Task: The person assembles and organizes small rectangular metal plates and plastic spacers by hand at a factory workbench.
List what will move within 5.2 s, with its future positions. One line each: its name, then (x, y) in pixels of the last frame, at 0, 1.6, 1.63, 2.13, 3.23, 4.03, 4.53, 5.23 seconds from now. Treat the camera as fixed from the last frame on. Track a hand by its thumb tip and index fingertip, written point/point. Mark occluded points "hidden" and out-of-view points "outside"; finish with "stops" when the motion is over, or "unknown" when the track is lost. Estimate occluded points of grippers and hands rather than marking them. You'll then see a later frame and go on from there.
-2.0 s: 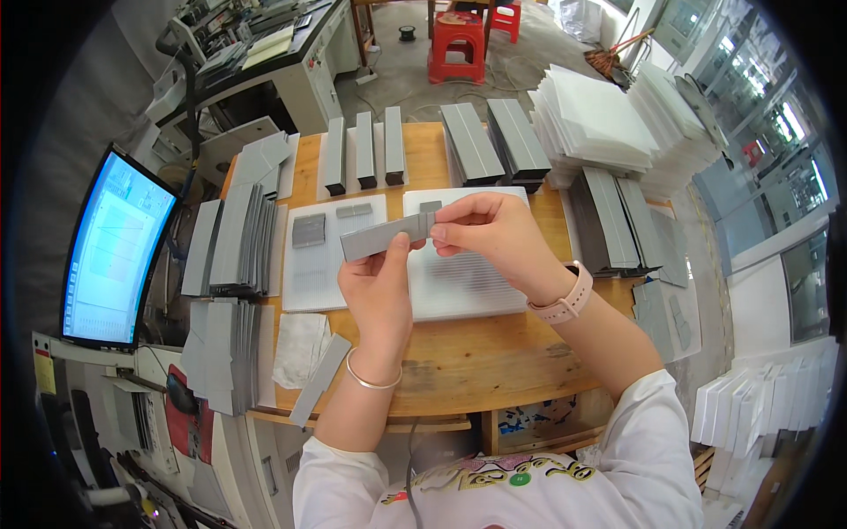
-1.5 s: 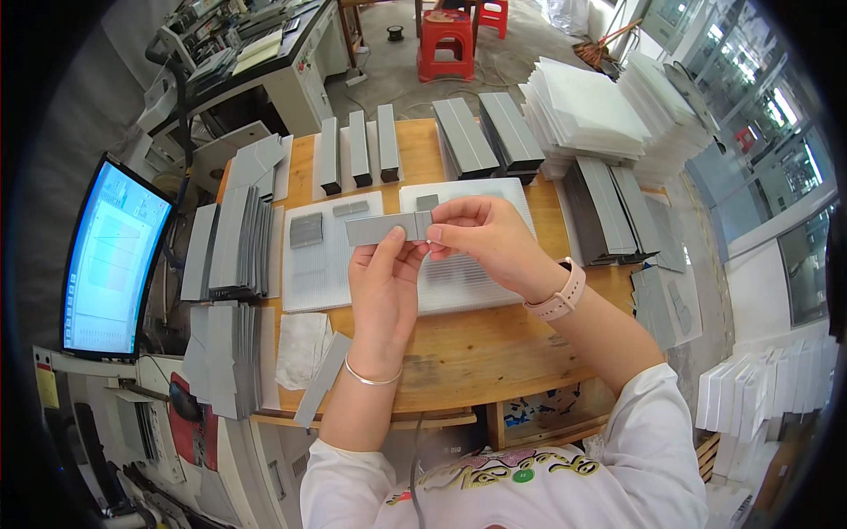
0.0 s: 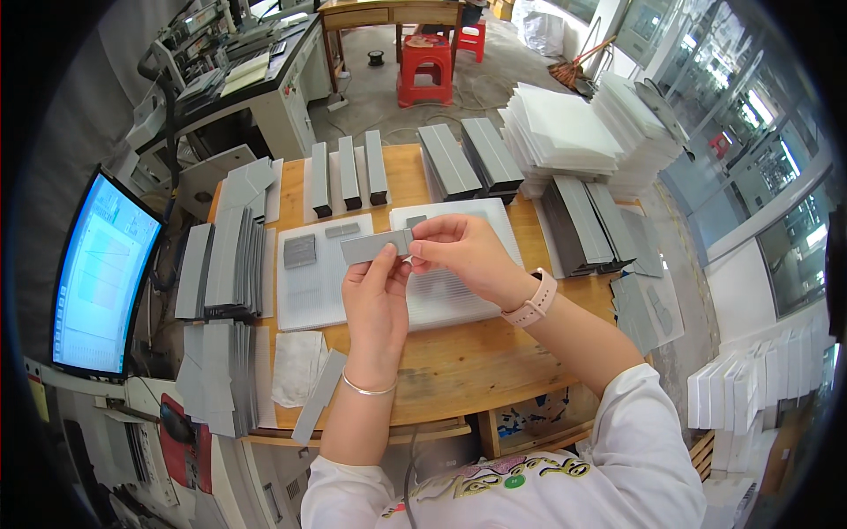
gray scored rectangular plate: (377, 246) (371, 243) (371, 244) (381, 254) (389, 258) (401, 258) (398, 260) (405, 258)
left hand: (388, 248)/(390, 236) (384, 243)/(375, 236) (385, 244)/(376, 236) (403, 253)/(403, 243) (418, 256)/(410, 240) stops
right hand: (417, 245)/(413, 237) (416, 242)/(413, 226) (414, 243)/(411, 230) (419, 252)/(417, 244) (431, 254)/(428, 243) (440, 258)/(433, 249) stops

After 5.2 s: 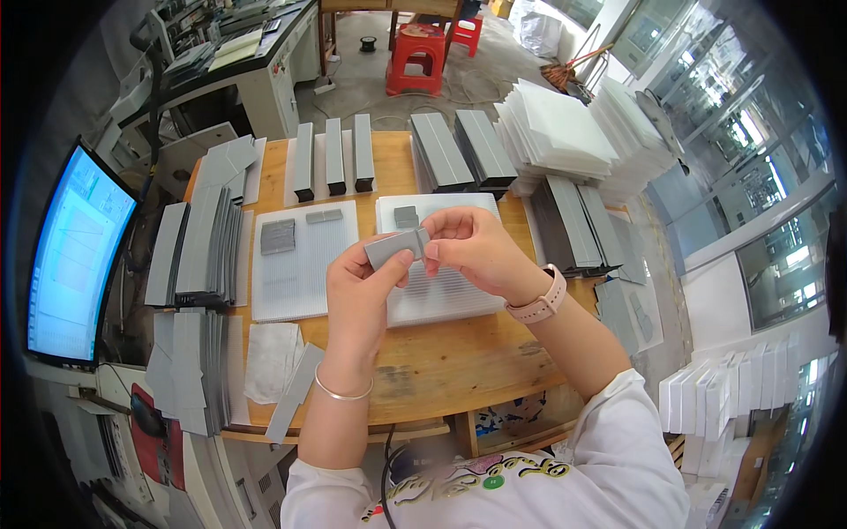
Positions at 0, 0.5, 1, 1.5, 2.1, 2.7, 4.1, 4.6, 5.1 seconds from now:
gray scored rectangular plate: (393, 249) (345, 233) (362, 235) (393, 244) (398, 244) (393, 237) (400, 238) (404, 240) (333, 219)
small gray snapped-off strips: (423, 238) (415, 232) (409, 223) (405, 227) hidden hidden hidden hidden hidden
left hand: (405, 253)/(402, 236) (357, 231)/(350, 216) (377, 236)/(371, 216) (406, 254)/(398, 232) (397, 246)/(398, 234) (398, 243)/(395, 227) (408, 249)/(408, 231) (405, 248)/(408, 234) (348, 225)/(344, 214)
right hand: (428, 249)/(420, 237) (425, 235)/(423, 223) (424, 228)/(419, 213) (423, 246)/(419, 238) (429, 251)/(423, 238) (426, 242)/(422, 231) (427, 246)/(424, 235) (426, 248)/(419, 237) (426, 238)/(424, 225)

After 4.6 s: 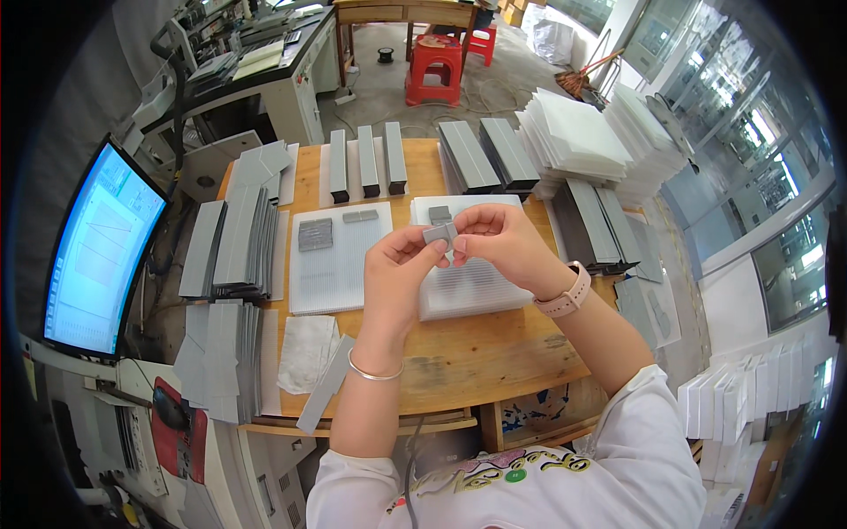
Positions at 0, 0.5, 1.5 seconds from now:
gray scored rectangular plate: (438, 235) (371, 216) (425, 236)
left hand: (439, 243)/(441, 231) (385, 222)/(381, 212) (426, 243)/(424, 229)

